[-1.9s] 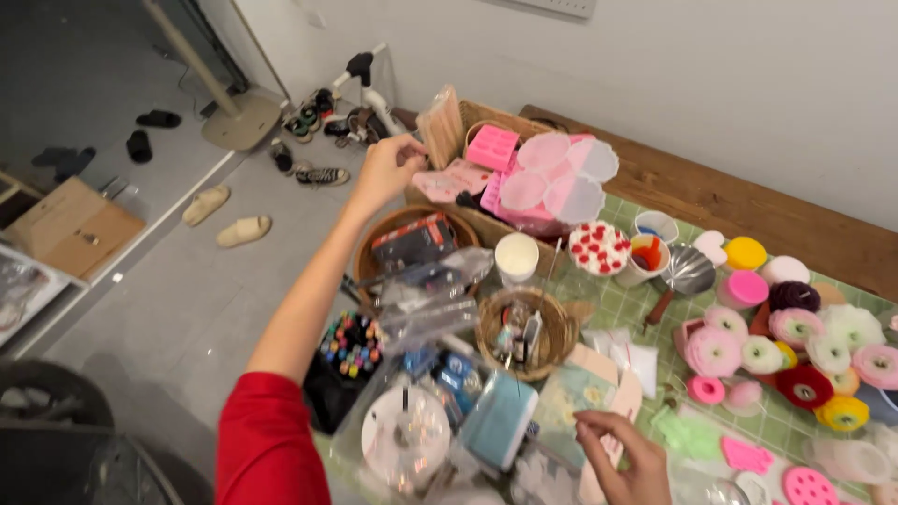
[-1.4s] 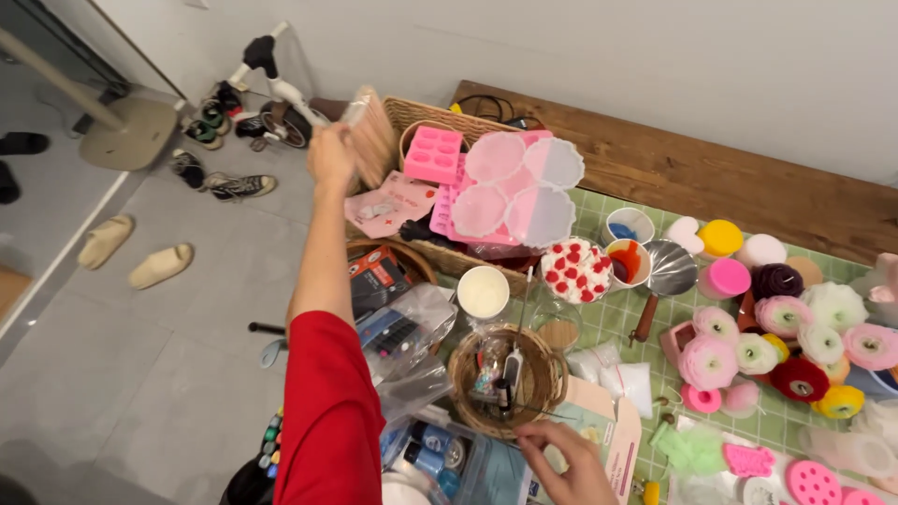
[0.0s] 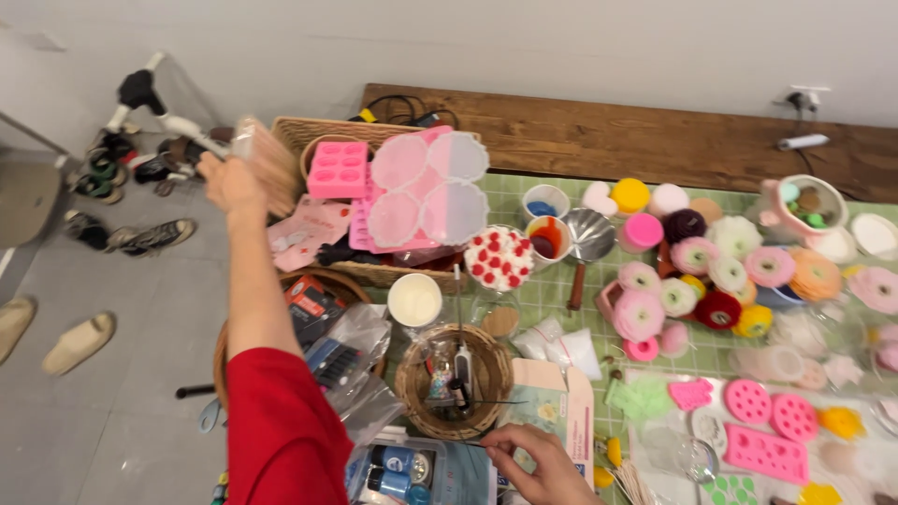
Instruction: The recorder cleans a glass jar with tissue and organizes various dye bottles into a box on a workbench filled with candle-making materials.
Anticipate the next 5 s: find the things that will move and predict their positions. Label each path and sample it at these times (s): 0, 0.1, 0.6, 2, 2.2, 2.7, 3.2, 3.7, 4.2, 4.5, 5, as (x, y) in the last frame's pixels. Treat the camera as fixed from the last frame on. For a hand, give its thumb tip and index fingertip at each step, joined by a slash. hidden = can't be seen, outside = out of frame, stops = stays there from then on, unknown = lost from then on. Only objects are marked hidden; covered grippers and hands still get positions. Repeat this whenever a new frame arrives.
left hand: (238, 165)/(236, 168) (242, 167)/(236, 169) (235, 172)/(230, 179) outside outside outside outside outside outside outside outside
right hand: (493, 455)/(488, 442) (493, 456)/(489, 443) (508, 462)/(504, 451) outside outside outside outside outside outside outside outside

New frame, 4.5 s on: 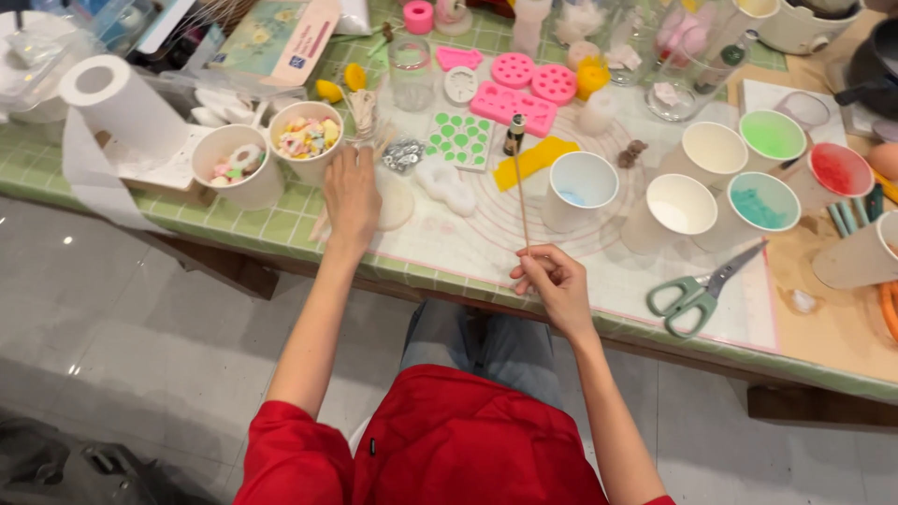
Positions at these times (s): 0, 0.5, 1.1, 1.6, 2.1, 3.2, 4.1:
bunch of wooden skewers: (334, 201) (351, 181) stops
single wooden skewer: (522, 208) (490, 227) (507, 412) (471, 389) hidden hidden hidden
left hand: (359, 180)/(365, 156) (489, 232)/(491, 232) (499, 299)/(503, 294) (486, 381)/(473, 384) (436, 210)/(436, 229) (234, 44)/(238, 33) (203, 33)/(199, 20)
right hand: (527, 263)/(521, 255) (528, 274)/(521, 264) (547, 293)/(547, 282) (496, 409)/(497, 398) (598, 284)/(625, 243) (561, 257)/(625, 236) (437, 196)/(433, 187)

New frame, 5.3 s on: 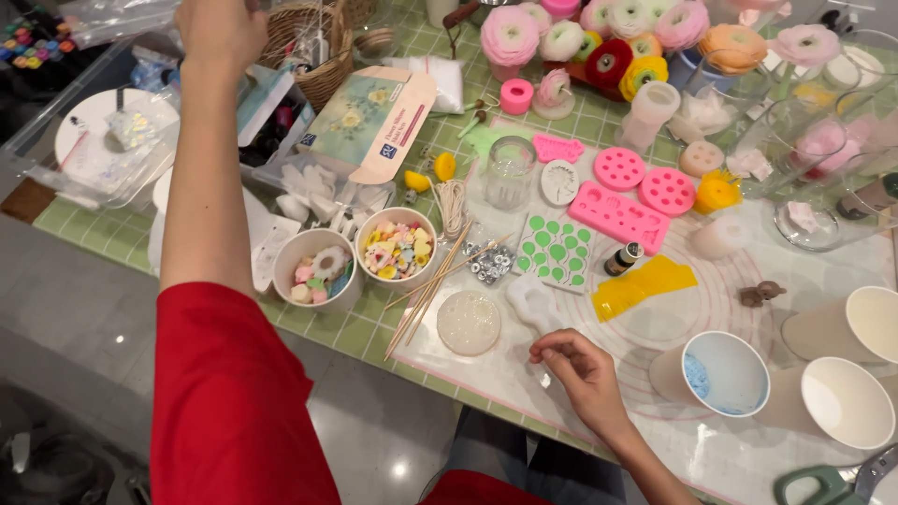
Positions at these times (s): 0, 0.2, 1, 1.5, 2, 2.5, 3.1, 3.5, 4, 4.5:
light blue box of dye bottles: (269, 109) (269, 109) (284, 111) (289, 108) (291, 48) (335, 194) outside (416, 478) (477, 395) (489, 333)
round translucent silicone mold: (469, 323) (469, 323) (469, 323) (469, 323) (469, 323) (469, 323) (462, 312) (458, 303) (564, 238) (615, 145)
left hand: (260, 18)/(247, 6) (279, 99)/(248, 63) (293, 137)/(222, 71) (289, 136)/(225, 68) (265, 61)/outside unknown
right hand: (546, 354)/(537, 348) (543, 351)/(534, 346) (542, 359)/(533, 354) (539, 351)/(529, 346) (536, 346)/(527, 341) (526, 364)/(530, 337) (450, 356)/(464, 315) (459, 339)/(469, 322) (590, 240)/(586, 238) (630, 134)/(645, 133)

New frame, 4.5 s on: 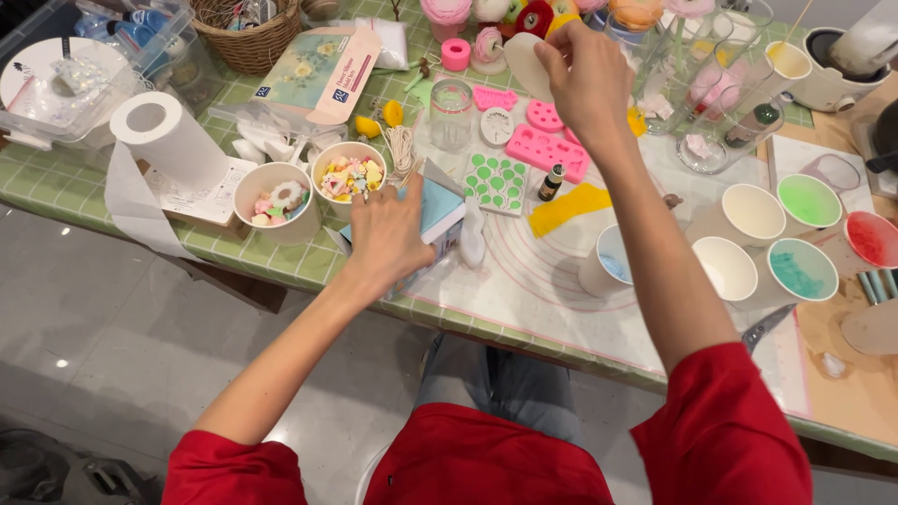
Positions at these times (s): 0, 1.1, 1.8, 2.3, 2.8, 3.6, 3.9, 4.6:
light blue box of dye bottles: (428, 224) (408, 235) stops
round translucent silicone mold: (530, 65) (516, 96) stops
round clear glass jar: outside outside outside outside outside outside (619, 1) (638, 93)
round wooden jar lid: outside outside hidden hidden outside outside (360, 9) (334, 31)
left hand: (422, 248)/(411, 182) outside outside outside outside outside outside (603, 84)/(609, 13)
right hand: (539, 48)/(552, 49) (505, 55)/(507, 38) (509, 52)/(504, 32) (515, 61)/(514, 44) outside outside outside (723, 59)/(592, 71)

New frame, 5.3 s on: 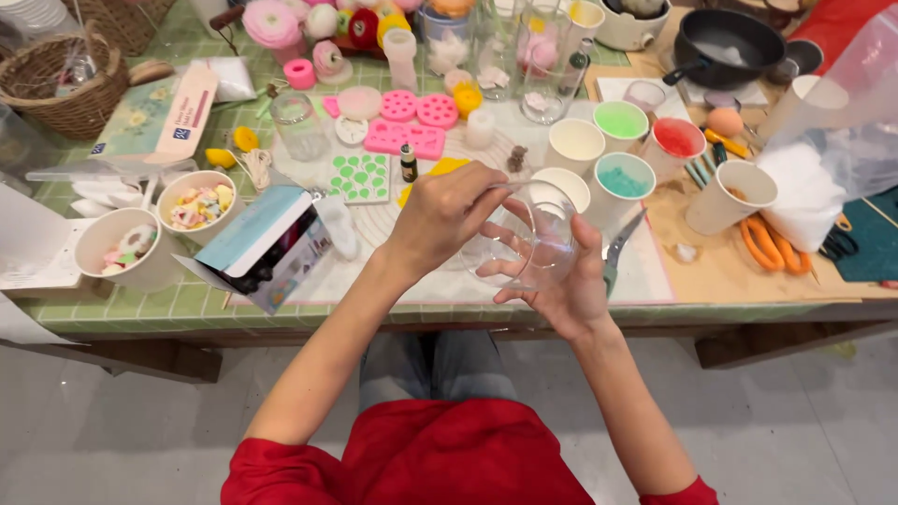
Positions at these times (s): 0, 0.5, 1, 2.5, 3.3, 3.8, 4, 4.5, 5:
round clear glass jar: (526, 236) (528, 263) (546, 268) (509, 262) (527, 251) (445, 249) (426, 250) (412, 247) (402, 240)
left hand: (502, 192)/(498, 183) (510, 212)/(516, 207) (389, 211)/(374, 191) (508, 267)/(506, 249) (372, 221)/(368, 230) (370, 247)/(378, 207) (402, 257)/(359, 198) (416, 261)/(424, 213) (74, 216)/(67, 230)
right hand: (580, 212)/(500, 204) (588, 240)/(498, 244) (611, 250)/(511, 224) (555, 268)/(514, 213) (547, 275)/(552, 200) (417, 299)/(490, 197) (407, 307)/(483, 215) (444, 291)/(446, 253) (445, 284)/(446, 285)

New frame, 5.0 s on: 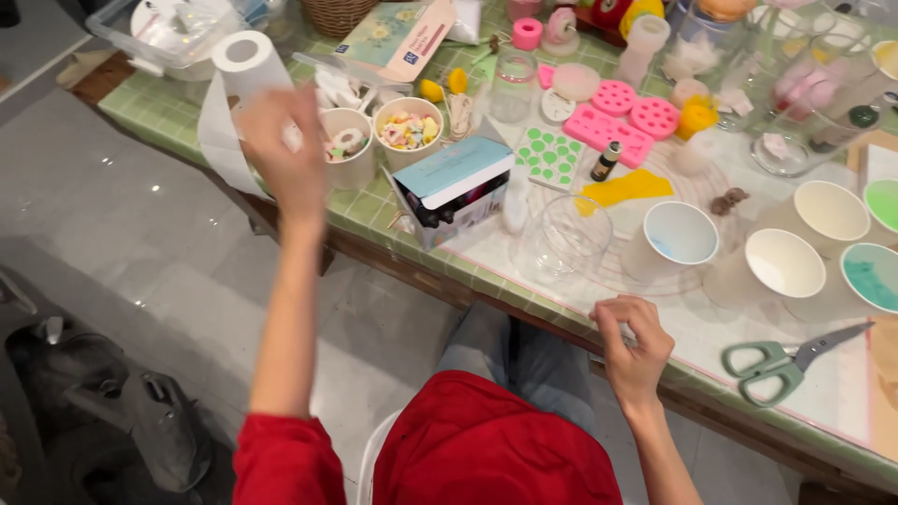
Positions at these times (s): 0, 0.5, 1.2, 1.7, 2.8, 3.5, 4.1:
white tissue roll: (255, 73) (220, 63) (482, 294) (196, 82) (262, 85) stops
piece of white tissue: hidden hidden (493, 407) (475, 428) (537, 300) (574, 204) (591, 206)
left hand: (322, 105)/(312, 115) (259, 99)/(216, 85) (439, 324)/(466, 253) (202, 90)/(183, 80) (512, 280)/(524, 272) (565, 192)/(573, 185) (571, 200)/(591, 197)
right hand: (602, 305)/(602, 306) (556, 323)/(556, 318) (492, 347)/(491, 331) (479, 371)/(461, 373) (590, 315)/(589, 281) (536, 269)/(614, 222) (536, 268)/(610, 219)

